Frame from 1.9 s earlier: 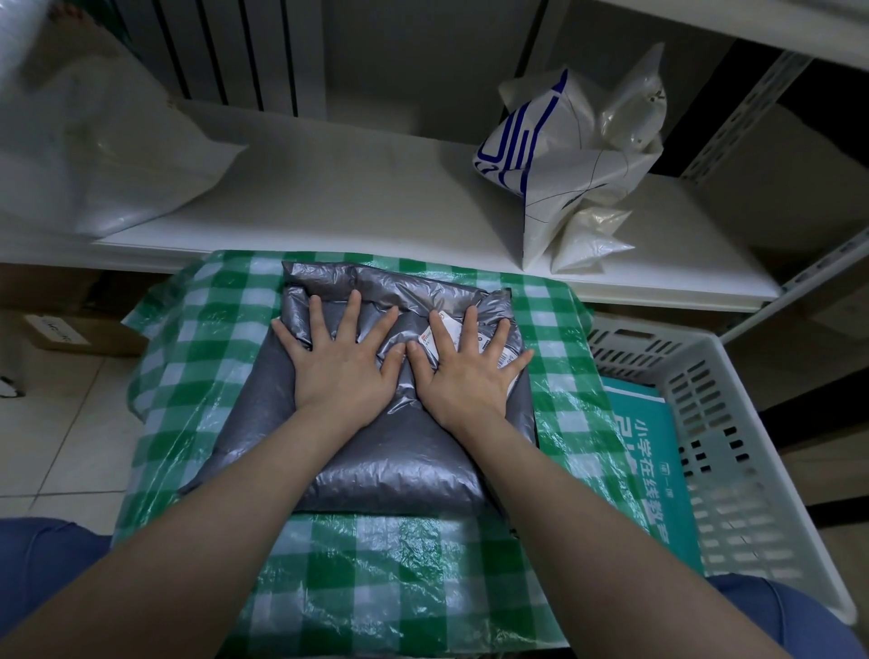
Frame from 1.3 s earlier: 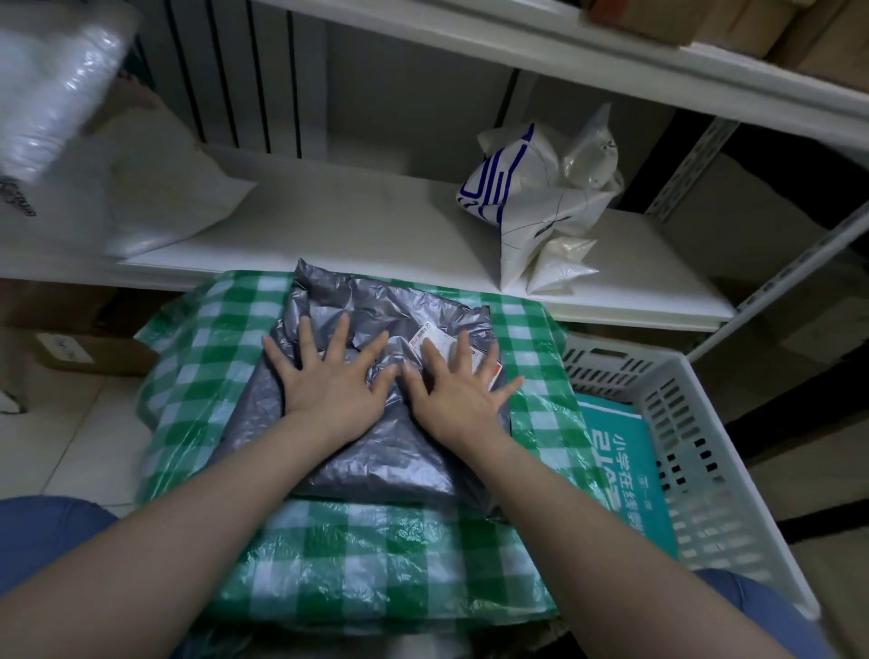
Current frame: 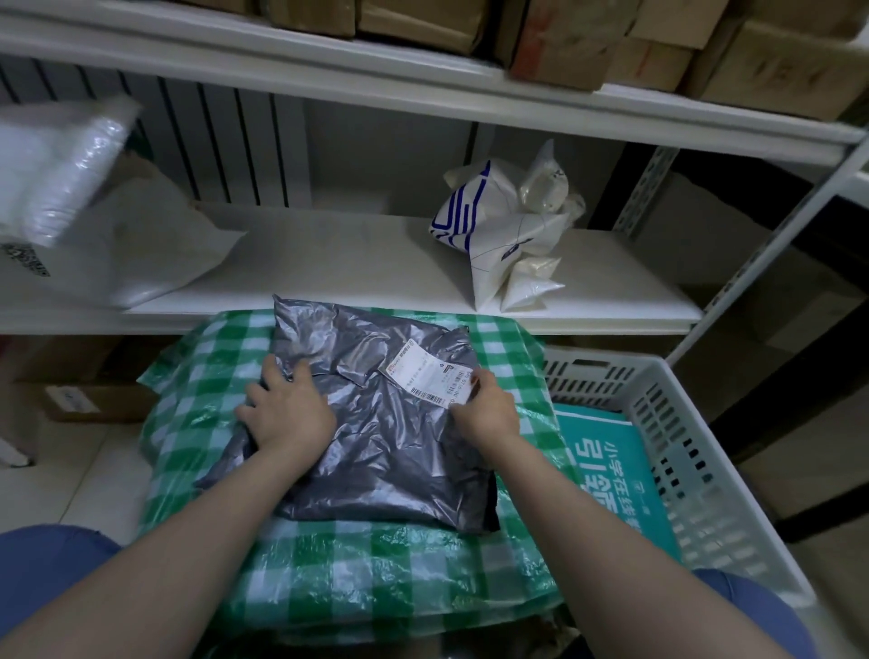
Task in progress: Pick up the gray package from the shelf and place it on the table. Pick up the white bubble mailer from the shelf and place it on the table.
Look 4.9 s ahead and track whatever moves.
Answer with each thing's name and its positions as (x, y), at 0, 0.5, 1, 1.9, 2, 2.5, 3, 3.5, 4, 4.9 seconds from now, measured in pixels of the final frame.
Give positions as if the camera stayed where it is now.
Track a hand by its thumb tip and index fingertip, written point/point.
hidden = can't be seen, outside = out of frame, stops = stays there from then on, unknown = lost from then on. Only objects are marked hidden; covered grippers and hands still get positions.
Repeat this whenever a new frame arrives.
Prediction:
gray plastic package: (377, 419) (516, 367) (628, 460) (613, 478) stops
white bubble mailer: (543, 183) (543, 183) (543, 183) (543, 183) (543, 183) (543, 183) (543, 183) (515, 166) (449, 325) (411, 378)
left hand: (321, 400)/(300, 359) (441, 346)/(437, 304) (533, 406)/(509, 374) (479, 370)/(458, 329) (459, 363)/(436, 319) (449, 367)/(424, 326) (450, 366)/(422, 326) (447, 365)/(421, 326) (391, 259)/(401, 276) (358, 337)/(356, 349)
right hand: (455, 403)/(470, 370) (614, 408)/(610, 392) (686, 503)/(694, 503) (582, 368)/(573, 381) (556, 326)/(548, 333) (496, 235)/(512, 230) (508, 222)/(510, 217) (520, 184)/(510, 178) (482, 300)/(473, 317) (455, 346)/(457, 373)

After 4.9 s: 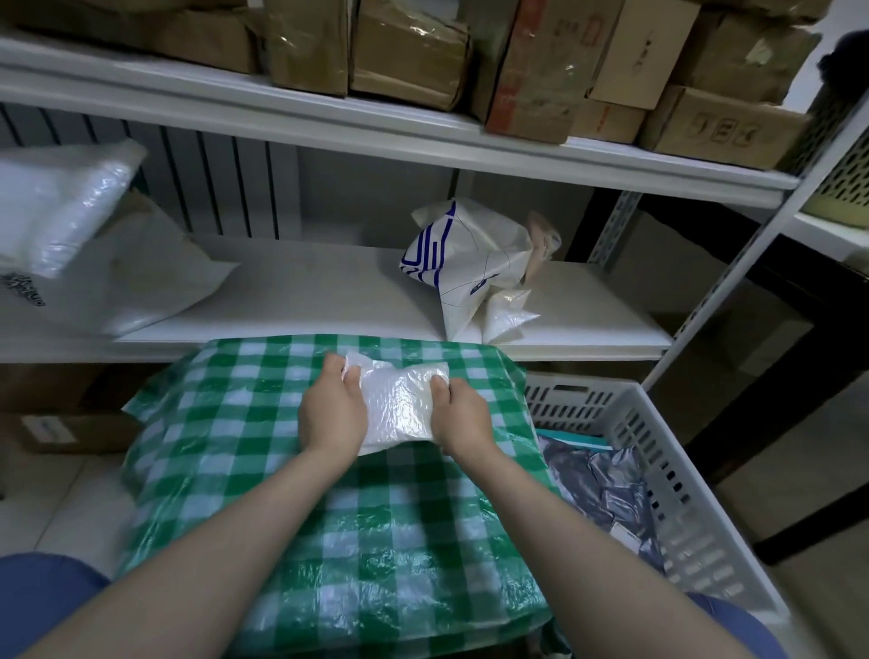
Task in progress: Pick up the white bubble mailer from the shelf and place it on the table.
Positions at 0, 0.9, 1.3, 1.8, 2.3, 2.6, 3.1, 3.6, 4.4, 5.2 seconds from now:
white bubble mailer: (398, 402) (395, 456) stops
white bubble mailer: (506, 314) (506, 314) (506, 314) (506, 314) (517, 310) (554, 316) (466, 381) (428, 411) (393, 442) (393, 442)
left hand: (347, 363)/(345, 375) (385, 435)/(382, 399) (387, 428)/(384, 399) (454, 382)/(437, 349) (455, 395)/(437, 358) (452, 372)/(429, 343) (449, 334)/(440, 338) (379, 357)/(382, 378) (380, 419)/(370, 385) (377, 422)/(367, 397)
right hand: (440, 371)/(442, 397) (394, 435)/(400, 402) (391, 431)/(396, 407) (503, 335)/(501, 331) (530, 317)/(522, 316) (574, 327)/(566, 324) (506, 353)/(492, 363) (472, 367)/(463, 376) (398, 411)/(401, 391) (418, 415)/(447, 396)

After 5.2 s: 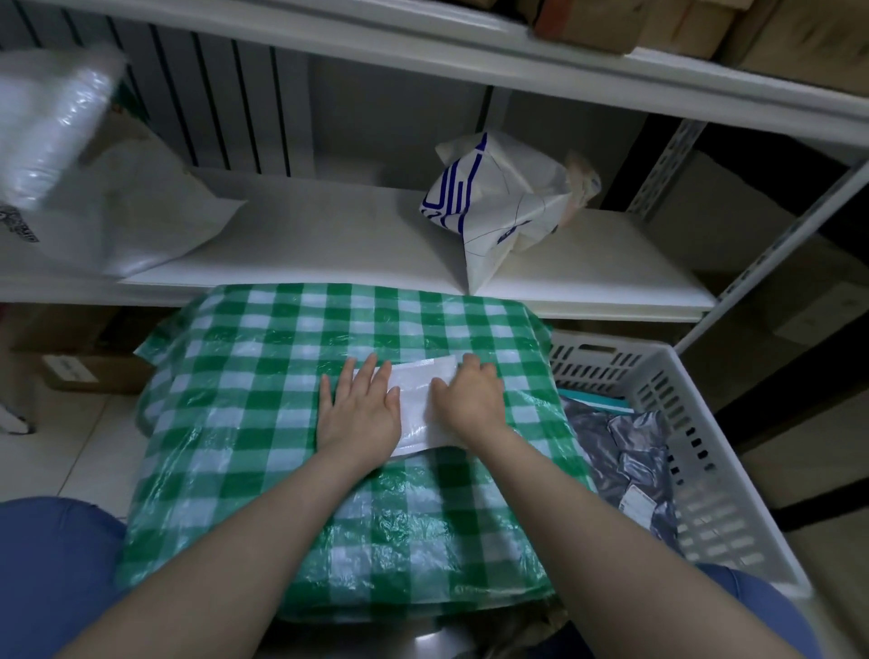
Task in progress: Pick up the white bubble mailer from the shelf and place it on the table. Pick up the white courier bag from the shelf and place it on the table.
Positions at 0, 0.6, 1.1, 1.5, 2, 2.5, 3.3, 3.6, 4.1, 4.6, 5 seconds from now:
white bubble mailer: (414, 419) (472, 387) (654, 483) (622, 533) stops
white bubble mailer: (414, 404) (475, 370) (656, 473) (617, 529) stops
white courier bag with blue lettering: (496, 201) (496, 201) (496, 201) (496, 201) (496, 201) (496, 201) (470, 277) (468, 303) (475, 312) (484, 315) (476, 274)
left hand: (393, 383)/(383, 355) (421, 343)/(406, 312) (501, 405)/(485, 370) (502, 405)/(486, 371) (447, 346)/(424, 300) (420, 357)/(402, 312) (418, 293)/(344, 195) (451, 281)/(433, 182) (465, 277)/(459, 275) (450, 237)/(440, 239) (316, 135)/(301, 178)
right hand: (437, 377)/(469, 358) (503, 371)/(506, 366) (704, 494)/(695, 499) (656, 498)/(687, 503) (570, 338)/(561, 329) (504, 222)/(510, 213) (589, 254)/(560, 265) (605, 274)/(572, 286) (531, 235)/(535, 222) (587, 228)/(577, 236) (697, 230)/(683, 230)

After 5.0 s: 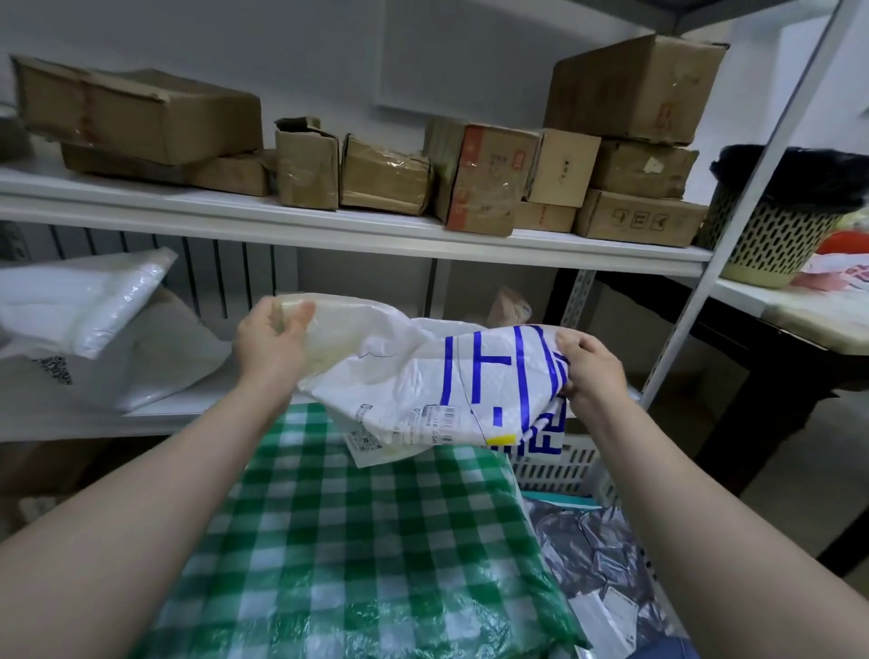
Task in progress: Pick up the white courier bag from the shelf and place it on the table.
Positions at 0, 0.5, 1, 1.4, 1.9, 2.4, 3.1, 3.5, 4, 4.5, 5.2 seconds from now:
white courier bag with blue lettering: (424, 380) (432, 370) (442, 380) (434, 447) (422, 461) (412, 455) (377, 517) (363, 529) (359, 524) (341, 515) (341, 515)
left hand: (305, 297)/(294, 322) (275, 260)/(270, 270) (357, 401)/(325, 420) (288, 423)/(275, 418) (284, 434)/(270, 424) (245, 453)/(242, 433) (399, 435)/(388, 406) (401, 476)/(385, 446) (345, 440)/(318, 427) (350, 443)/(326, 418) (357, 465)/(333, 434)
right hand: (557, 337)/(550, 337) (589, 332)/(584, 336) (569, 419)/(552, 429) (573, 411)/(580, 450) (534, 430)/(518, 456) (522, 431)/(534, 415) (498, 453)/(495, 466) (489, 471)/(500, 481) (483, 460)/(511, 460) (420, 429)/(439, 402) (398, 467)/(416, 439)

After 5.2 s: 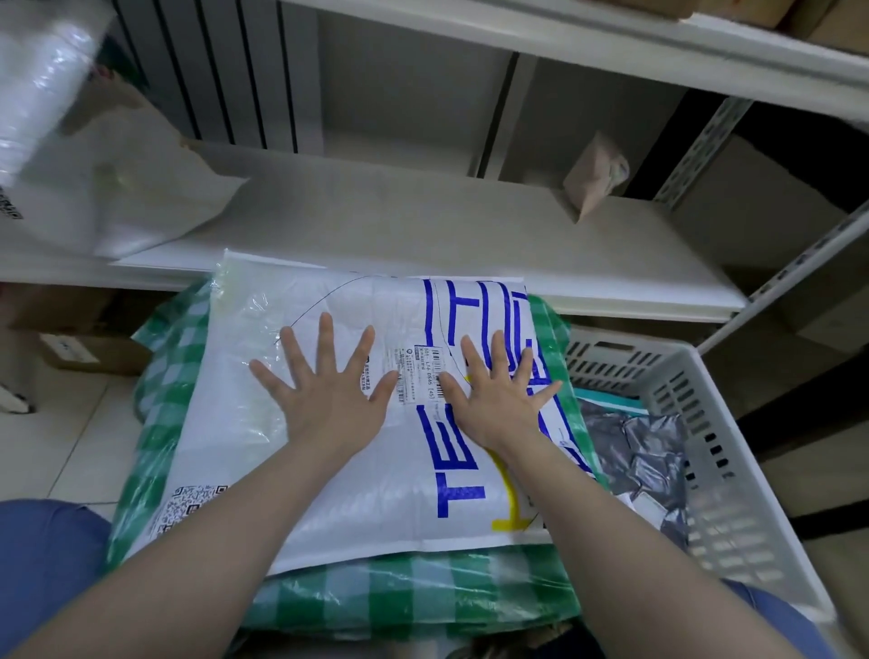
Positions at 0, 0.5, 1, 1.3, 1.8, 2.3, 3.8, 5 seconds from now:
left hand: (394, 366)/(365, 322) (394, 368)/(363, 326) (394, 368)/(362, 328) (389, 333)/(356, 294) (366, 328)/(339, 297) (366, 326)/(339, 295) (393, 424)/(360, 375) (389, 399)/(384, 356)
right hand: (444, 371)/(468, 336) (442, 373)/(467, 337) (442, 373)/(466, 338) (437, 337)/(465, 308) (423, 327)/(445, 304) (423, 326)/(445, 302) (424, 420)/(452, 380) (528, 382)/(561, 369)

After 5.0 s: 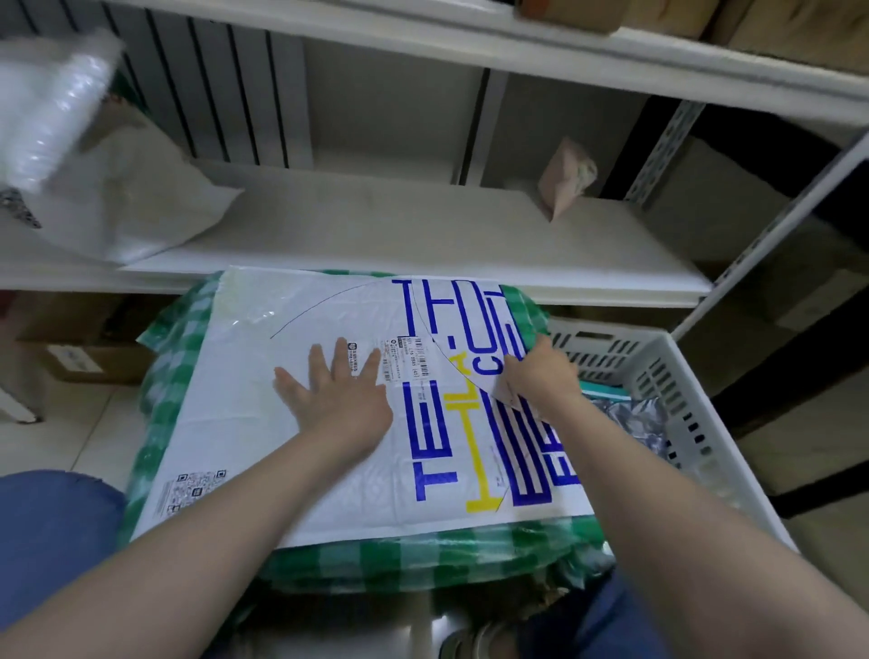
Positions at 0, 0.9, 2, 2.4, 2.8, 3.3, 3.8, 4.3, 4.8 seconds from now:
white courier bag with blue lettering: (367, 404) (300, 395) (440, 316) (421, 374) stops
left hand: (377, 377)/(373, 339) (187, 244)/(218, 281) (345, 309)/(288, 265) (331, 337)/(299, 284) (416, 347)/(398, 306) (416, 350)/(398, 312) stops
right hand: (507, 360)/(537, 348) (339, 312)/(332, 335) (483, 354)/(481, 334) (473, 342)/(465, 356) (420, 351)/(439, 312) (421, 354)/(439, 317) stops

